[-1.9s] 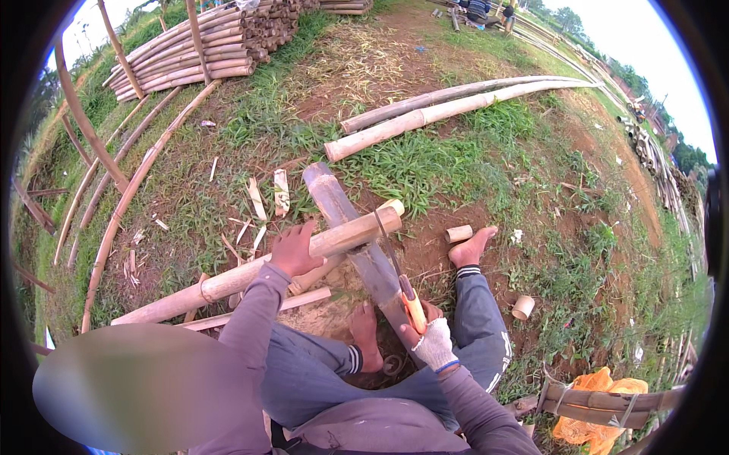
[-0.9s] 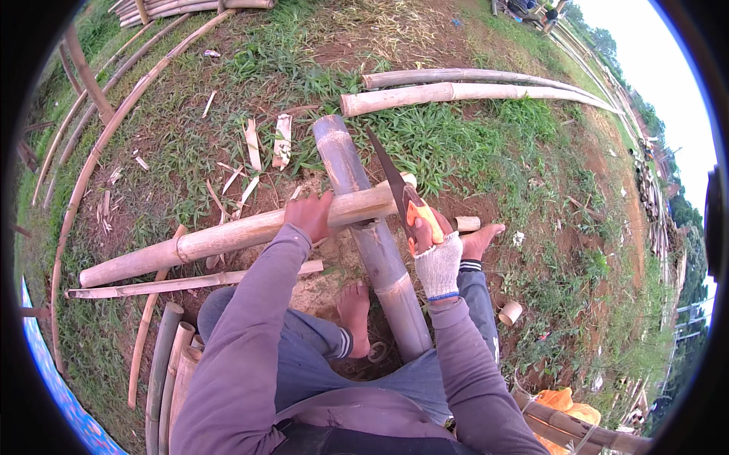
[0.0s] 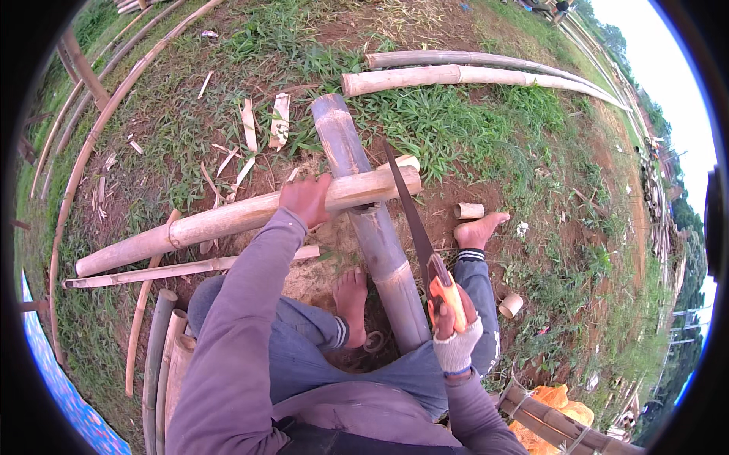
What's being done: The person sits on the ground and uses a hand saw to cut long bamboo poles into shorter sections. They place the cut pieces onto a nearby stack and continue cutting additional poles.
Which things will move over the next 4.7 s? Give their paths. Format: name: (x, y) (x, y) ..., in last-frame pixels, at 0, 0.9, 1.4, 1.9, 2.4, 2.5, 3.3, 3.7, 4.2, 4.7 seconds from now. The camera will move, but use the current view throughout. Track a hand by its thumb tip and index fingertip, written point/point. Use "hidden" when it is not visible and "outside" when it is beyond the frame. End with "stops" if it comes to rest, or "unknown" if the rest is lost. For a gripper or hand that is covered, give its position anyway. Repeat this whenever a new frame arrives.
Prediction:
hand saw with orange handle: (428, 253) (427, 276) (424, 252) (422, 237) (419, 213) (421, 253) (414, 207) (425, 282) stops
right hand: (445, 303)/(447, 285) (443, 331)/(449, 308) (442, 300)/(447, 281) (439, 282)/(443, 262) (430, 255)/(441, 237) (438, 302)/(446, 282) (431, 246)/(437, 230) (439, 333)/(445, 312) (442, 344)/(446, 323) (439, 343)/(443, 323)

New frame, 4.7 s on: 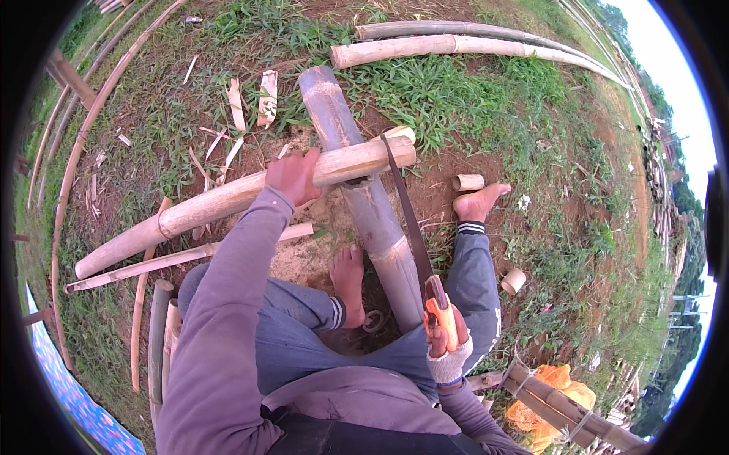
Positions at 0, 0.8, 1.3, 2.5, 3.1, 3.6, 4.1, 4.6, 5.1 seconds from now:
hand saw with orange handle: (424, 264) (405, 164) (415, 220) (406, 172) (420, 235) (422, 246) (411, 181) (421, 242) (426, 259)
right hand: (439, 325)/(443, 303) (415, 211)/(429, 192) (425, 275)/(441, 252) (419, 227)/(431, 209) (430, 292)/(443, 269) (430, 304)/(442, 283) (419, 230)/(432, 210) (434, 303)/(449, 279) (437, 319)/(451, 297)

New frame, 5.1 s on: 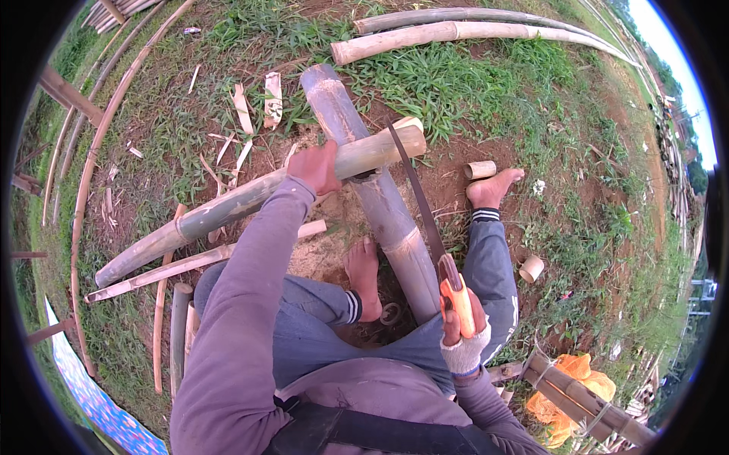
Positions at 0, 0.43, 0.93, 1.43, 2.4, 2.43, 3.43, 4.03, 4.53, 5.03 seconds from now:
hand saw with orange handle: (439, 250) (435, 232) (434, 225) (423, 169) (427, 194) (434, 216) (435, 225) (444, 264) (443, 256) (440, 242)
right hand: (450, 311)/(464, 288) (446, 283)/(458, 260) (442, 280)/(457, 255) (429, 220)/(445, 195) (439, 244)/(450, 240) (448, 271)/(457, 265) (444, 279)/(451, 274) (446, 312)/(455, 302) (445, 302)/(453, 293) (442, 291)/(451, 284)

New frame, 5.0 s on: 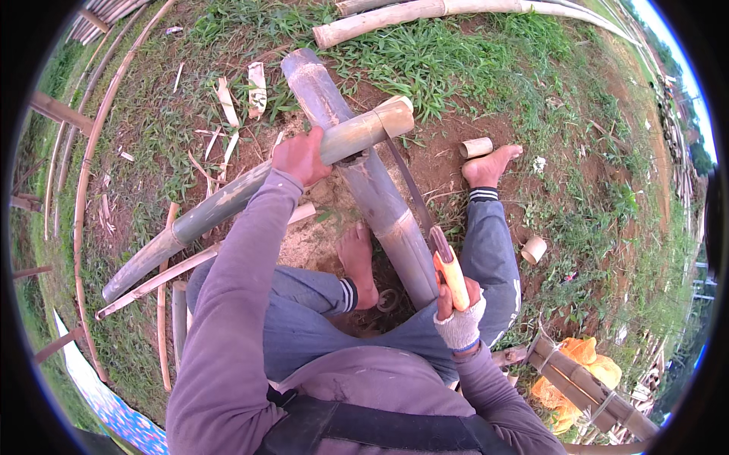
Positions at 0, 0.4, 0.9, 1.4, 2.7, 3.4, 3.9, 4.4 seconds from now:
hand saw with orange handle: (431, 225) (422, 222) (427, 234) (425, 240) (421, 169) stops
green-and-tan bamboo pole: (239, 192) (228, 199) (216, 205) (196, 217) (275, 167) (280, 167) (284, 162) (301, 135)
short bamboo offcut: (476, 148) (476, 148) (476, 148) (476, 148) (476, 148) (454, 158) (463, 161) (430, 271)
left hand: (325, 169)/(314, 142) (321, 172)/(310, 142) (321, 170)/(311, 138) (316, 171)/(308, 137) (317, 174)/(308, 141) (325, 174)/(311, 141) (321, 172)/(311, 138) (314, 148)/(308, 104)
right hand: (436, 277)/(446, 269) (428, 270)/(440, 260) (427, 282)/(438, 274) (420, 279)/(432, 269) (447, 150)/(461, 146) (465, 130)/(461, 138) (463, 139)/(464, 148) (408, 302)/(419, 290)

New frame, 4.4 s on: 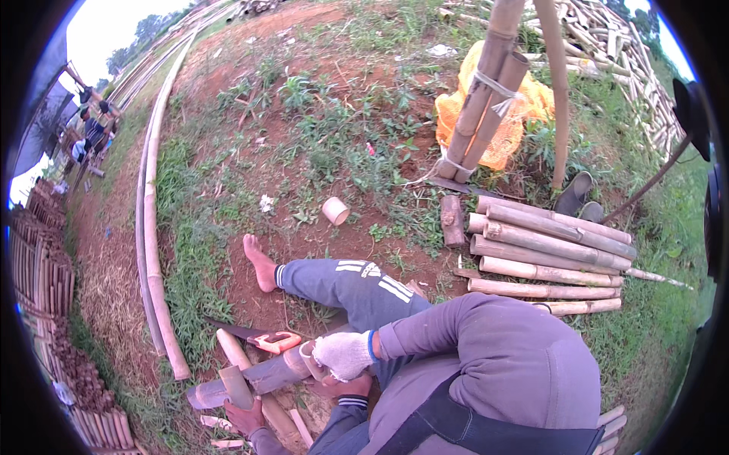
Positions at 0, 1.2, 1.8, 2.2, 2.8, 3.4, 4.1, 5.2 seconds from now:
green-and-tan bamboo pole: (246, 407) outside outside outside outside outside outside outside
left hand: (255, 401)/(224, 400) outside outside outside outside outside outside outside
right hand: (330, 381)/(329, 366) (385, 336)/(362, 316) (336, 330)/(314, 322) (244, 349)/(230, 331) (237, 380)/(236, 370) (304, 347)/(303, 348) (343, 342)/(333, 343) (354, 360)/(345, 351)

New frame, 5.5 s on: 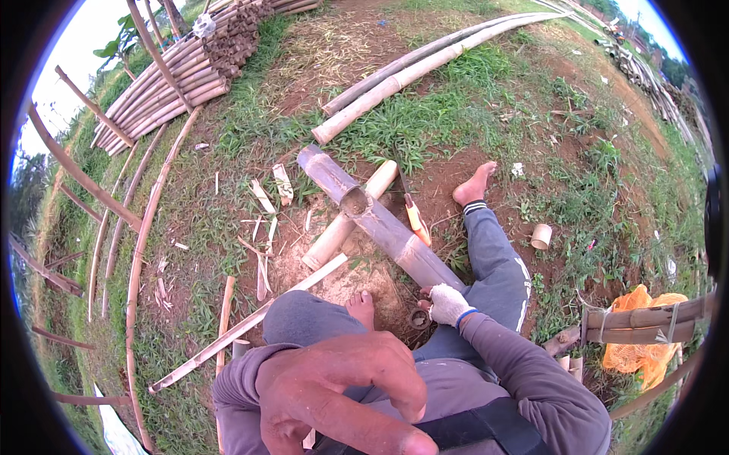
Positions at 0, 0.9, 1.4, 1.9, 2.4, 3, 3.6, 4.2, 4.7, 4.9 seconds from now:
left hand: outside outside (357, 289)/(365, 249) (319, 297)/(325, 263) (307, 331)/(311, 335) (302, 306)/(308, 307) (346, 196)/(337, 180) (365, 243)/(364, 227) (357, 248)/(353, 231) (356, 245)/(350, 230)
right hand: (421, 305)/(425, 293) (419, 302)/(421, 293) (499, 295)/(513, 274) (493, 282)/(499, 275) (509, 283)/(515, 276) (507, 281)/(513, 273) (511, 278)/(525, 261) (511, 277)/(521, 261) (505, 273)/(510, 274) (507, 275)/(511, 276)

